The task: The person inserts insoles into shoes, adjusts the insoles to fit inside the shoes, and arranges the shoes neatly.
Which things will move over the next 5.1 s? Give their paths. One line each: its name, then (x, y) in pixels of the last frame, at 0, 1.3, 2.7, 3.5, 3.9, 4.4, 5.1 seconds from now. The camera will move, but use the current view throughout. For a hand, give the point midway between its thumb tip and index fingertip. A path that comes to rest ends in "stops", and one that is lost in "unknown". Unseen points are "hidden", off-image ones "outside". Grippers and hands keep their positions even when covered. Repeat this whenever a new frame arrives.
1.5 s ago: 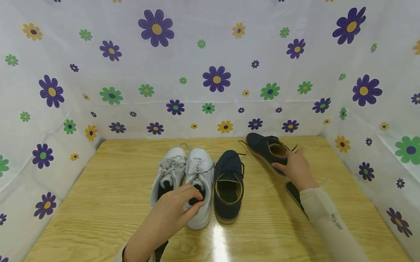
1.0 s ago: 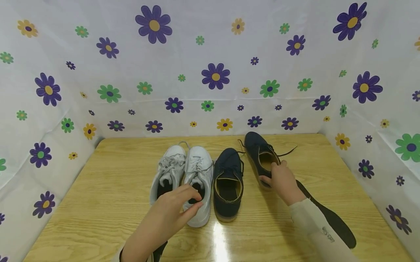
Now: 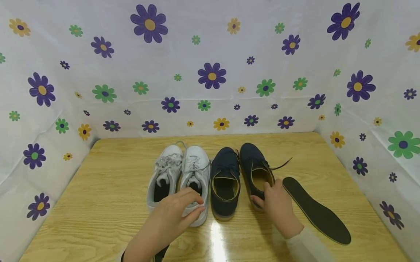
black insole: (317, 211) (312, 207) (257, 181) (248, 187) (234, 169) (239, 175) (242, 187)
left hand: (199, 203) (204, 204) (216, 179) (222, 190) (221, 182) (203, 161) (222, 183)
right hand: (250, 190) (301, 210) (263, 185) (244, 189) (238, 177) (242, 181) (245, 181)

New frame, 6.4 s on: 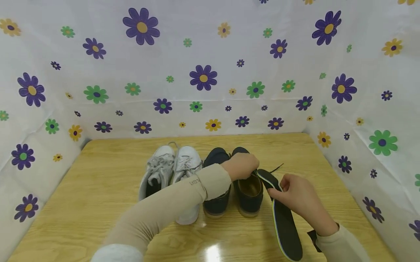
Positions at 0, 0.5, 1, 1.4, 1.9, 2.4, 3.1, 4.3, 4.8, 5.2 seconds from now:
black insole: (282, 213) (268, 212) (261, 203) (256, 203) (255, 211) (253, 202) (250, 194) (247, 197) hidden hidden
right hand: (264, 187) (253, 190) (249, 184) (241, 181) (239, 193) (239, 185) (242, 202) (238, 191) stops

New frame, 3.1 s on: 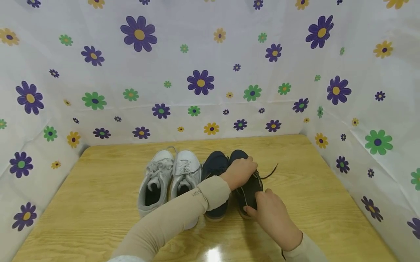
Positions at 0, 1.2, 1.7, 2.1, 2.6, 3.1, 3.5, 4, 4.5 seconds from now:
left hand: (243, 168) (243, 169) (243, 169) (242, 170) (242, 170) (242, 170) (240, 176) (199, 162) (212, 156)
right hand: (241, 204) (237, 194) (239, 193) (240, 193) (239, 204) (241, 206) (245, 206) (231, 168) (221, 172)

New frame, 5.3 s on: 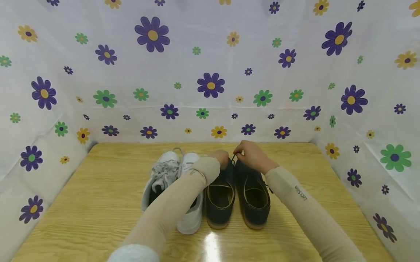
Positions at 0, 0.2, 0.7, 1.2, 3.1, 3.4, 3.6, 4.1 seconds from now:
white shoelace: hidden hidden hidden hidden (187, 173) (186, 169) (185, 159) (181, 154)
left hand: (216, 160) (212, 150) (212, 153) (236, 166) (176, 167) (179, 157) (188, 145) (185, 126)
right hand: (227, 153) (231, 141) (223, 142) unknown

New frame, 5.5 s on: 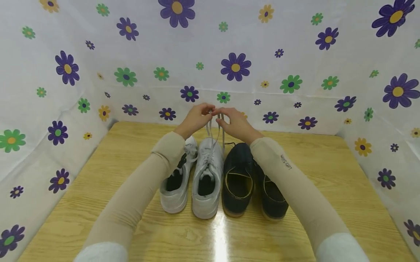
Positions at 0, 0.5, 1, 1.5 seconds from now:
white shoelace: (214, 134) (205, 158) (216, 156) (216, 156)
left hand: (207, 112) (174, 140) (177, 136) (204, 140)
right hand: (207, 120) (194, 145) (191, 145) (240, 148)

